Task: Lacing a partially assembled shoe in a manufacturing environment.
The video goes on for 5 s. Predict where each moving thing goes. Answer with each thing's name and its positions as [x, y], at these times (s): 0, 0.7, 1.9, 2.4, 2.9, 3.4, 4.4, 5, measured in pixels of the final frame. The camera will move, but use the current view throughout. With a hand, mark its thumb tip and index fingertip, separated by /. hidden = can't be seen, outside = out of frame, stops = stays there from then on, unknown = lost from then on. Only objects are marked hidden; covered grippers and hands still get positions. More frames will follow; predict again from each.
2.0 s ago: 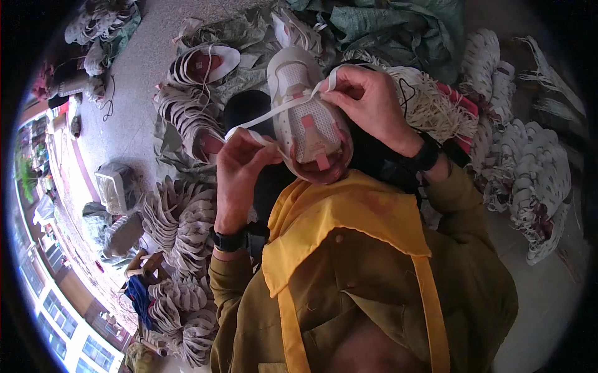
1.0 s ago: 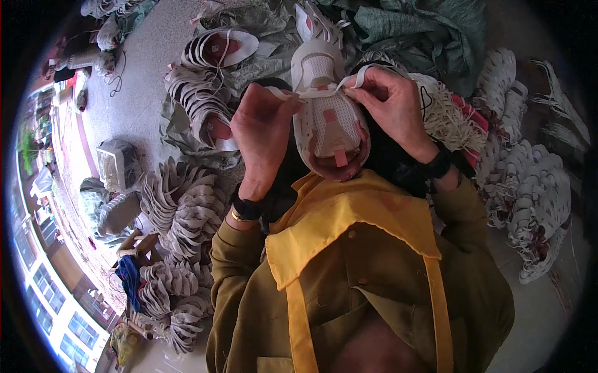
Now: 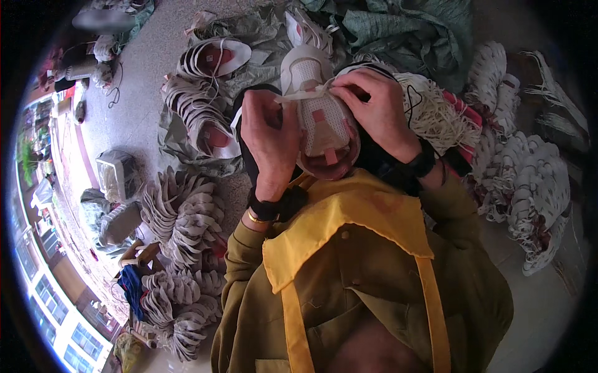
flat white shoelace: [306, 94] [309, 94] [300, 100] [263, 102] [256, 105] [303, 101] [331, 103] [327, 96]
left hand: [288, 104]/[275, 102] [319, 111]/[293, 94] [302, 125]/[290, 113] [296, 116]/[295, 108] [292, 112]/[289, 106] [307, 107]/[296, 93] [313, 105]/[308, 98] [301, 106]/[297, 108]
right hand: [335, 90]/[341, 81] [342, 99]/[341, 89] [315, 132]/[317, 126] [309, 109]/[308, 101] [309, 106]/[312, 101] [317, 94]/[319, 91] [359, 104]/[364, 102] [336, 70]/[339, 76]

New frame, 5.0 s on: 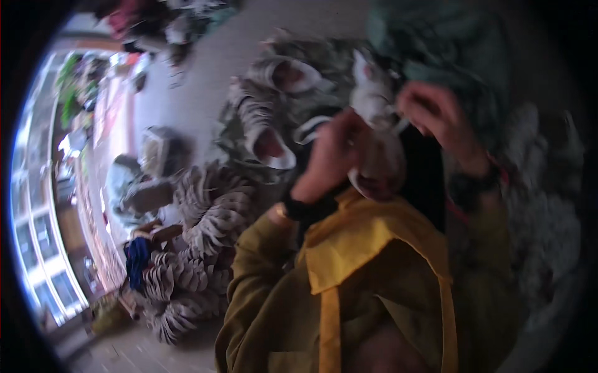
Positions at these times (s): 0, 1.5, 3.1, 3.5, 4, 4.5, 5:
flat white shoelace: [391, 126] [384, 127] [378, 138] [384, 140] [379, 136] stops
left hand: [366, 131]/[363, 132] [374, 119]/[372, 122] [358, 127]/[360, 130] [368, 141]/[359, 130] [365, 146]/[355, 144] [365, 144]/[355, 143] [349, 149]/[339, 142]
right hand: [403, 105]/[404, 111] [406, 114]/[403, 129] [408, 147]/[412, 151] [448, 155]/[447, 156] [397, 134]/[398, 129] [400, 138]/[401, 129] [393, 142]/[396, 130]

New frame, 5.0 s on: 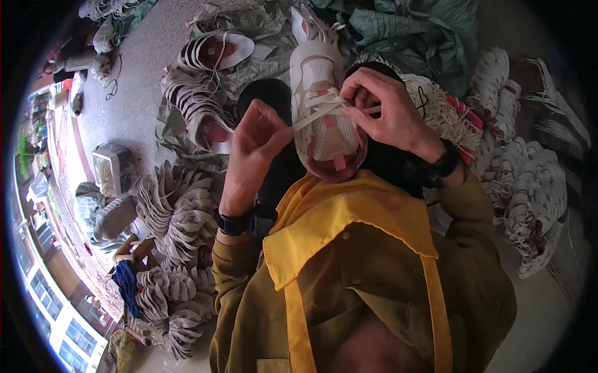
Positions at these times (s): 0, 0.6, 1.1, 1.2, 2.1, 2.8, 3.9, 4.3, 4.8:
left hand: [292, 130]/[278, 125] [295, 112]/[282, 110] [294, 112]/[282, 112] [292, 119]/[283, 119] [253, 142]/[248, 140] [151, 182]/[148, 183] [260, 172]/[256, 177] [280, 139]/[274, 140] [284, 131]/[273, 133]
right hand: [346, 110]/[348, 95] [340, 110]/[345, 103] [356, 107]/[352, 99] [361, 113]/[356, 105] [441, 99]/[440, 94] [502, 104]/[501, 99] [392, 122]/[386, 122] [354, 90]/[349, 88] [358, 100]/[356, 94]

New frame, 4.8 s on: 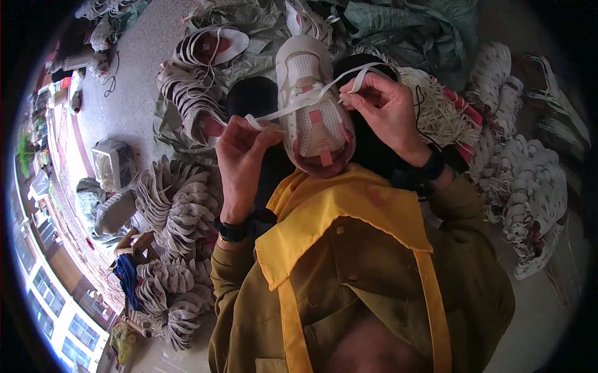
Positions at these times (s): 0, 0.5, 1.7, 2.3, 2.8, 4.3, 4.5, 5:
left hand: [271, 128]/[261, 130] [276, 114]/[262, 118] [279, 110]/[266, 114] [286, 115]/[280, 115] [298, 132]/[285, 114] [287, 123]/[283, 116] [299, 116]/[300, 104] [302, 107]/[299, 111]
right hand: [347, 95]/[344, 89] [342, 100]/[343, 96] [341, 101]/[346, 91] [343, 108]/[340, 94] [343, 108]/[335, 96] [333, 129]/[343, 123] [344, 117]/[354, 117] [356, 93]/[361, 113]

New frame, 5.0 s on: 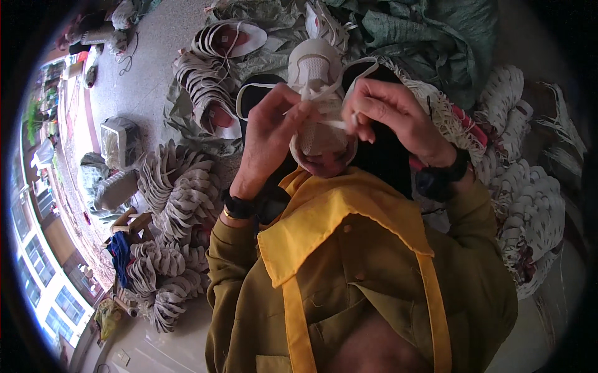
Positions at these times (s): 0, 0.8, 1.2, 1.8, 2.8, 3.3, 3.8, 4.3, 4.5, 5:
flat white shoelace: [322, 101] [323, 108] [327, 107] [327, 110] [321, 113] [313, 118] [312, 116] stops
left hand: [308, 108]/[305, 112] [281, 121]/[277, 112] [298, 116]/[294, 110] [298, 116]/[298, 111] [286, 134]/[279, 131] [244, 155]/[236, 155] [282, 131]/[274, 129] [275, 109]/[267, 106] [292, 118]/[282, 115] [272, 128]/[265, 129]
right hand: [359, 100]/[363, 120] [399, 105]/[391, 97] [361, 117]/[364, 113] [382, 138]/[388, 143] [341, 119]/[347, 102] [339, 128]/[345, 116] [333, 126]/[337, 119] [346, 121]/[336, 110] [343, 126]/[336, 114] [363, 120]/[350, 111]

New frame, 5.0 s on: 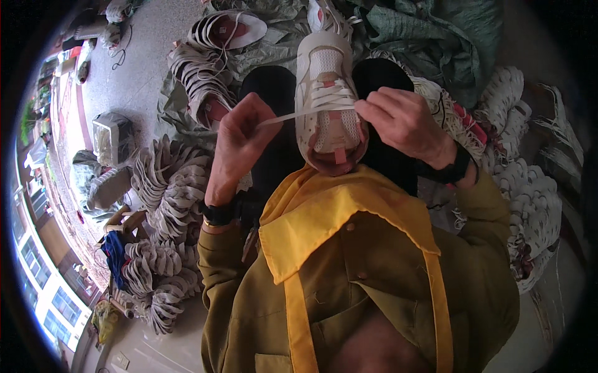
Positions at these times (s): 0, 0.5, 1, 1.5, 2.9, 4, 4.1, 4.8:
flat white shoelace: [323, 106] [328, 109] [322, 107] [330, 105] [317, 101] [305, 86] stops
left hand: [278, 123]/[270, 124] [275, 127]/[269, 128] [265, 104]/[262, 101] [299, 46]/[298, 38] [303, 119]/[305, 106] [314, 115]/[307, 113] [315, 115]/[308, 112] [322, 112]/[321, 111]
right hand: [373, 117]/[362, 107] [377, 124]/[381, 113] [362, 118]/[369, 115] [369, 132]/[372, 128] [346, 127]/[348, 120] [352, 151]/[349, 144] stops

